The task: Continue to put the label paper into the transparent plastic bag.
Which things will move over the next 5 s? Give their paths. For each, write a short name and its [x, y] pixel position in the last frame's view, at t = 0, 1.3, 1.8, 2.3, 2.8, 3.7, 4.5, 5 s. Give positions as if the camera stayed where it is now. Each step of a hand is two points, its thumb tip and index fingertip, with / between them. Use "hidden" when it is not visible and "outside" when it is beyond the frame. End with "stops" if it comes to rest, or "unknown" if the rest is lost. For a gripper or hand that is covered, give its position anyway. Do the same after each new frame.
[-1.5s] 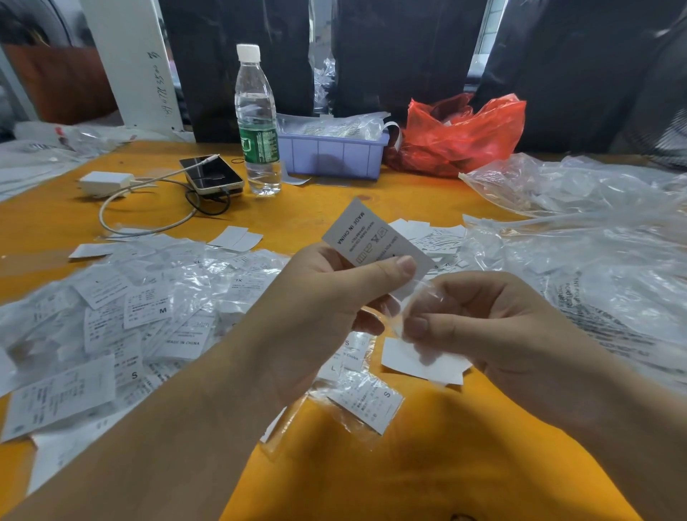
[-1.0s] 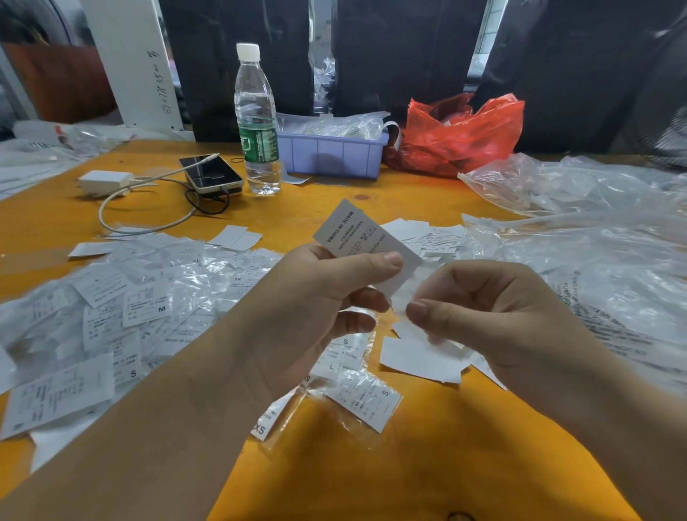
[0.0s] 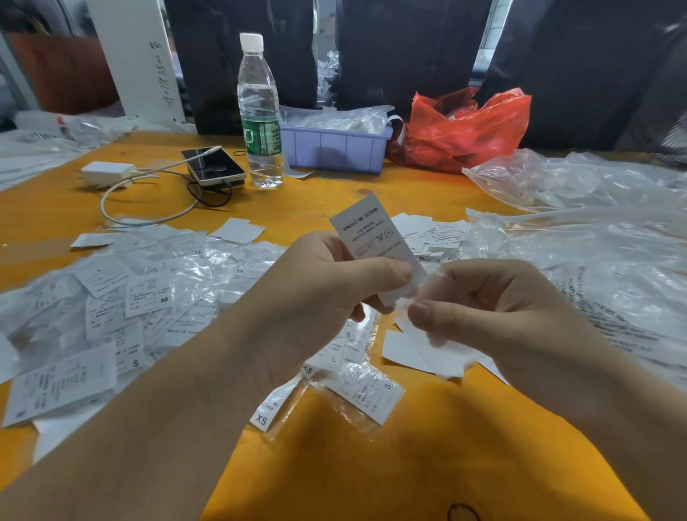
white XL label: [378, 247] [387, 253] [385, 242] [371, 224] [384, 251] [378, 250] [391, 262] [399, 263]
small clear plastic sleeve: [438, 317] [443, 313] [434, 318] [429, 315] [431, 326] [440, 319] [446, 315] [450, 309]
left hand: [408, 273]/[405, 263] [422, 291]/[418, 277] [416, 269]/[420, 259] [415, 261]/[417, 253] [440, 291]/[418, 269] [421, 280]/[405, 268] [406, 246]/[413, 268] [396, 250]/[397, 260]
right hand: [413, 316]/[416, 329] [416, 329]/[416, 331] [428, 311]/[411, 316] [427, 318]/[410, 316] [407, 340]/[405, 322] [439, 303]/[416, 304] [430, 301]/[423, 315] [430, 294]/[430, 315]

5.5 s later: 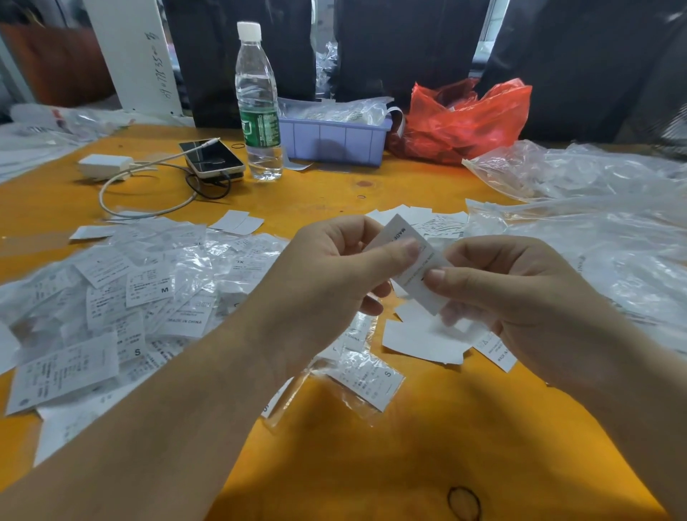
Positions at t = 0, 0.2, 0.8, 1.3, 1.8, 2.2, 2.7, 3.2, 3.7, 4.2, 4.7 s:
white XL label: [412, 264] [412, 266] [431, 273] [441, 279] [444, 285] [448, 287] [448, 295] [336, 312] [306, 383] stops
small clear plastic sleeve: [453, 301] [447, 301] [442, 291] [449, 291] [450, 293] [453, 295] [450, 299] [336, 314] [306, 387] stops
left hand: [422, 247]/[414, 263] [381, 224]/[394, 255] [407, 253]/[406, 261] [402, 243]/[418, 269] [411, 250]/[413, 267] [422, 254]/[422, 267] [423, 266]/[417, 285] [322, 266]/[315, 283] [354, 265]/[357, 247] [426, 316]/[430, 308] [435, 331]/[450, 309]
right hand: [430, 280]/[421, 299] [430, 283]/[422, 304] [425, 290]/[401, 291] [423, 289]/[404, 294] [426, 287]/[411, 295] [427, 285]/[415, 295] [424, 288]/[413, 303] [441, 265]/[438, 273] [431, 278]/[429, 287] [441, 272]/[436, 281] [468, 244]/[459, 258]

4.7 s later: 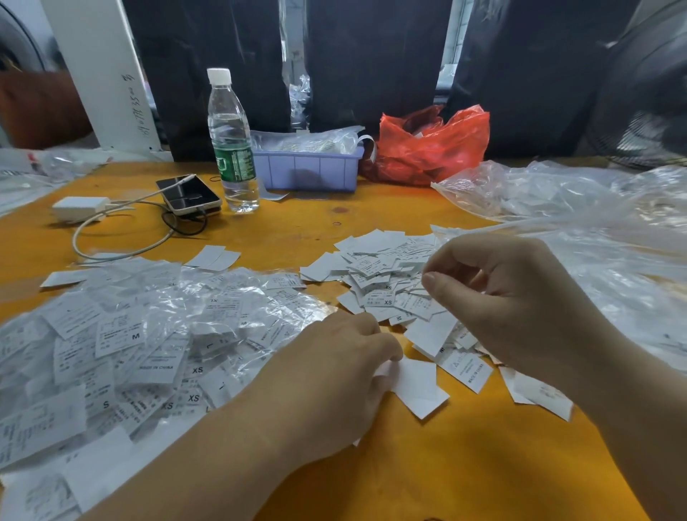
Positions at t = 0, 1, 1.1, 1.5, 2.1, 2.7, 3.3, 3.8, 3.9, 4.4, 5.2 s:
white M label: [384, 367] [410, 351] [406, 347] [415, 351] [421, 352] [412, 345] [405, 318] [366, 287] [376, 297] [372, 294] [350, 271]
small clear plastic sleeve: hidden hidden hidden hidden hidden hidden [405, 289] [403, 290] [406, 294] [412, 331] [389, 299]
left hand: [403, 359]/[417, 335] [394, 363]/[409, 366] [390, 361]/[404, 361] [411, 362]/[414, 364] [413, 361]/[421, 361] [410, 357]/[416, 356] [405, 330]/[396, 345] [374, 297]/[392, 272] [382, 306]/[402, 288] [379, 302]/[395, 295] [348, 272]/[371, 283]
right hand: [424, 275]/[418, 288] [507, 278]/[490, 282] [517, 286]/[504, 289] [520, 283]/[519, 281] [457, 302]/[484, 307] [489, 277]/[511, 280] [432, 299]/[407, 261] [402, 323]/[400, 274] [406, 326]/[403, 270] [382, 326]/[373, 296] [405, 307]/[400, 272]

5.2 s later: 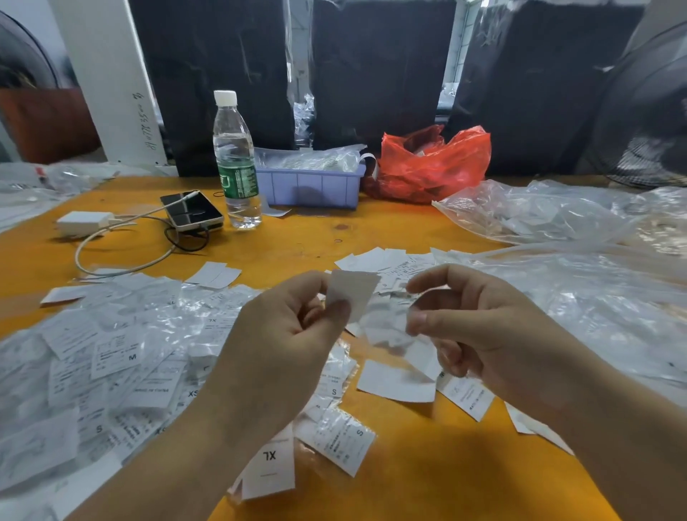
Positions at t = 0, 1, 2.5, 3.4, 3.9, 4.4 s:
white M label: [349, 298] hidden [335, 319] [346, 310] [329, 309] [343, 317]
small clear plastic sleeve: [389, 322] [379, 308] [379, 331] [386, 350] [397, 348] [407, 360]
left hand: [348, 296]/[371, 308] [304, 270]/[342, 269] [372, 315]/[371, 303] [341, 297]/[356, 308] [326, 292]/[349, 310] [340, 295]/[353, 316]
right hand: [405, 331]/[400, 296] [407, 328]/[402, 335] [366, 360]/[372, 367] [379, 354]/[375, 357] [383, 344]/[386, 354] [396, 346]/[391, 356]

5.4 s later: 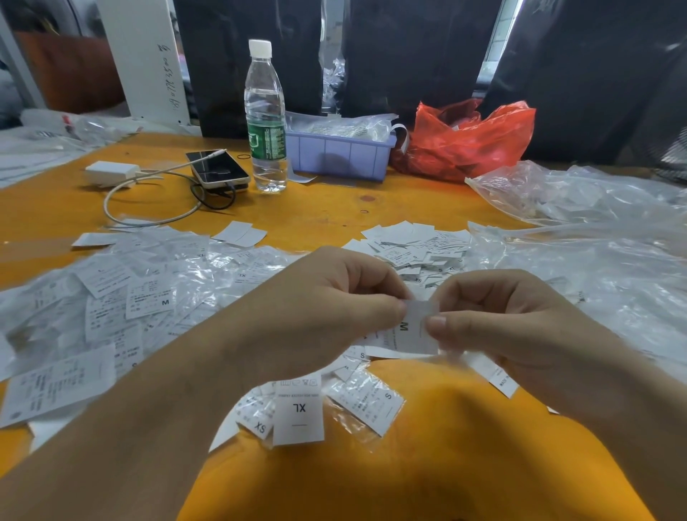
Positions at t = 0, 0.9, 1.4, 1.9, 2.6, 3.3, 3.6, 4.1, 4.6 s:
white M label: [399, 328] [414, 304] [428, 314] [437, 322] [439, 327] [446, 343] [452, 340] [392, 306] [287, 343]
small clear plastic sleeve: [451, 338] [460, 323] [454, 325] [450, 328] [447, 332] [448, 345] [454, 342] [395, 308] [290, 346]
left hand: [411, 308]/[426, 317] [401, 275]/[381, 306] [403, 284]/[396, 310] [398, 284]/[396, 315] [406, 290]/[397, 319] [437, 315]/[415, 330] [432, 319]/[410, 338] [369, 282]/[360, 297] [282, 290]/[266, 287]
right hand: [429, 331]/[430, 343] [439, 313]/[436, 329] [434, 316]/[433, 333] [432, 317]/[431, 337] [430, 322]/[424, 338] [418, 329]/[414, 342] [421, 324]/[419, 337] [428, 313]/[424, 325] [477, 270]/[470, 280]

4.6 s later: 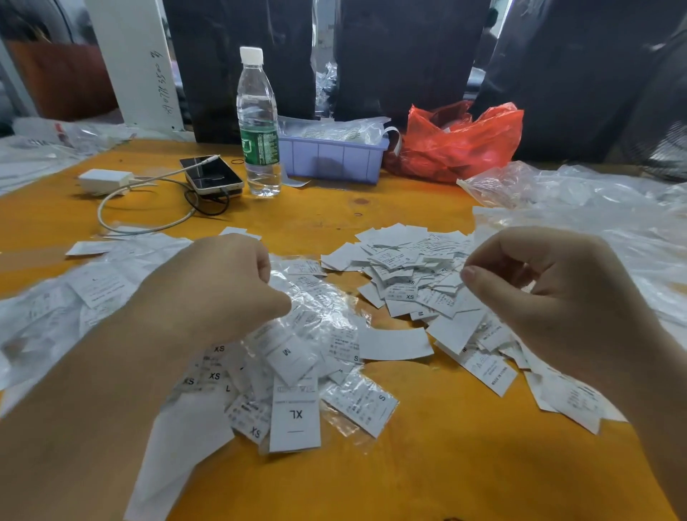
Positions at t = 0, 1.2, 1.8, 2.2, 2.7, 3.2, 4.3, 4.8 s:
white paper label: [394, 344] [417, 343] [431, 330] [447, 321] [457, 325] [459, 320] [462, 331] [449, 341]
left hand: [275, 295]/[259, 293] [396, 333]/[436, 324] [387, 323]/[418, 322] [423, 333]/[411, 336] [434, 339]/[426, 338] [436, 338]/[426, 339] [433, 344]/[425, 343] [427, 346]/[407, 336]
right hand: [465, 272]/[458, 281] [528, 309]/[527, 299] [504, 309]/[504, 298] [500, 316]/[504, 289] [490, 297]/[509, 290] [525, 303]/[526, 291] [508, 298]/[538, 298] [487, 310]/[508, 300]

